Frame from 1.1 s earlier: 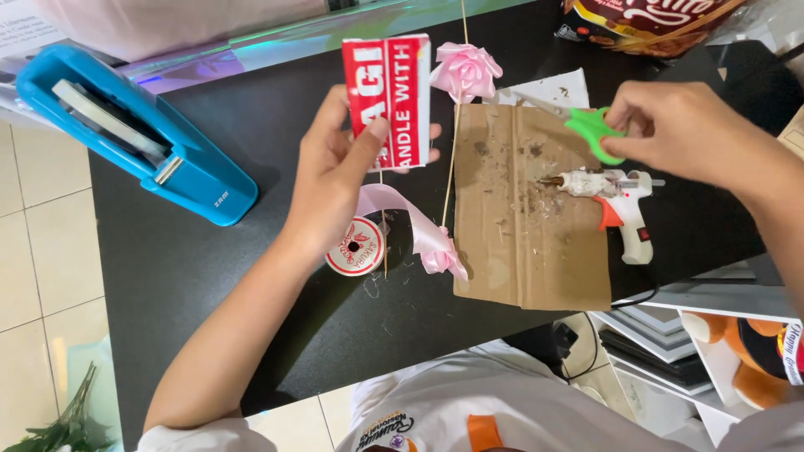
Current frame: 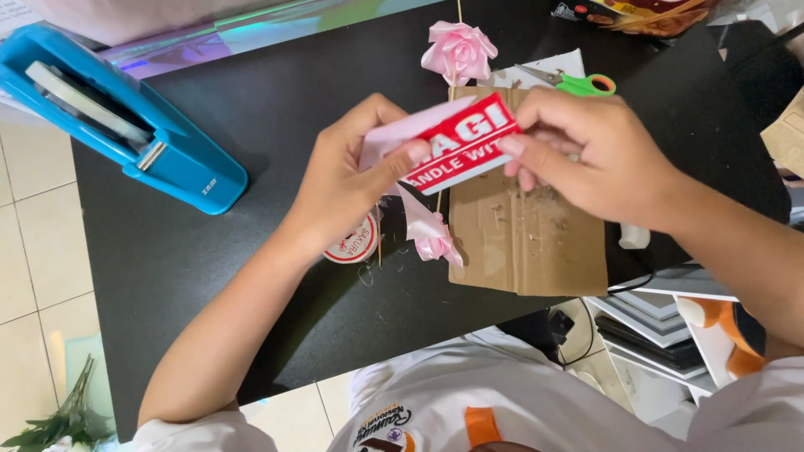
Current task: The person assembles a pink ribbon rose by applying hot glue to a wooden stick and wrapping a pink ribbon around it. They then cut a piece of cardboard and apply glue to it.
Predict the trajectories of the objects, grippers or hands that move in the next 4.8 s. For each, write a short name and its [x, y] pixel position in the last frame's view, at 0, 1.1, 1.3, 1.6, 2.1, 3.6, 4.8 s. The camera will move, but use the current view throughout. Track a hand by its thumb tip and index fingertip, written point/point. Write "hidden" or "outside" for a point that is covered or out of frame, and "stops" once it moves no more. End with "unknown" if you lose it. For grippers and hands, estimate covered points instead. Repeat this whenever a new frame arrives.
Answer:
red fragile-label cardboard piece: [461, 146] [491, 113] stops
cut piece of pink ribbon: [400, 132] [293, 105] [261, 107] [261, 109] [265, 109] [474, 219] [490, 222]
spool of pink ribbon: [352, 237] [337, 234] [332, 202] [335, 176] [346, 150] [333, 138] [333, 138]
white hot glue gun: [634, 235] [634, 235] [634, 235] [634, 235] [634, 235] [634, 235] [642, 159]
left hand: [422, 148]/[409, 146] [246, 98]/[305, 80] [210, 86]/[263, 72] [209, 87]/[262, 68] [222, 84]/[271, 74] [466, 189]/[463, 200] [463, 204]/[480, 192]
right hand: [510, 153]/[512, 155] [340, 260]/[315, 223] [383, 207]/[315, 197] [384, 186]/[305, 159] [360, 176]/[321, 135] [650, 224]/[663, 198] [617, 218]/[657, 199]

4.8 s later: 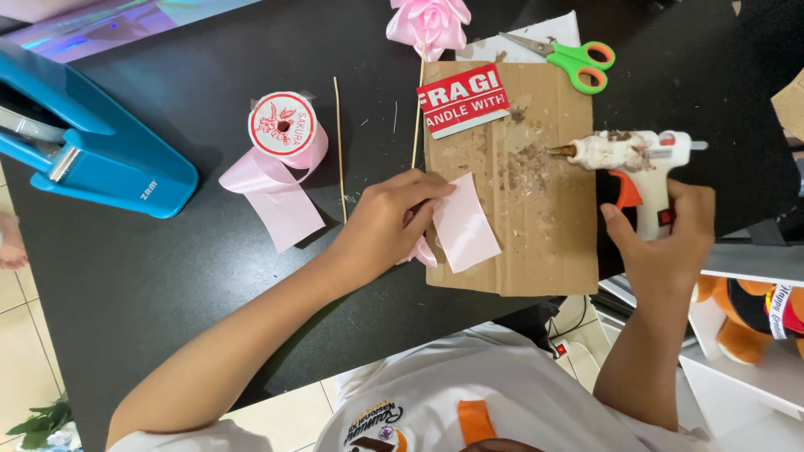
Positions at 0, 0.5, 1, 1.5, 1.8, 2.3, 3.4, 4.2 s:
cut piece of pink ribbon: [465, 223] [465, 226] [465, 228] [465, 228] [465, 228] [466, 227] [476, 216] [538, 285]
white hot glue gun: [634, 159] [559, 218] [544, 219] [537, 219] [538, 220] [547, 221] [615, 188] [597, 146]
left hand: [435, 203]/[454, 189] [434, 206]/[451, 195] [433, 203]/[450, 194] [430, 203]/[451, 195] [428, 203]/[449, 195] [429, 204]/[450, 195] [430, 204]/[449, 197] [473, 292]/[496, 293]
right hand: [608, 209]/[653, 188] [553, 254]/[594, 234] [546, 252]/[585, 235] [539, 251]/[577, 231] [549, 250]/[579, 235] [551, 251]/[585, 240] [593, 234]/[638, 208] [571, 227]/[543, 196]

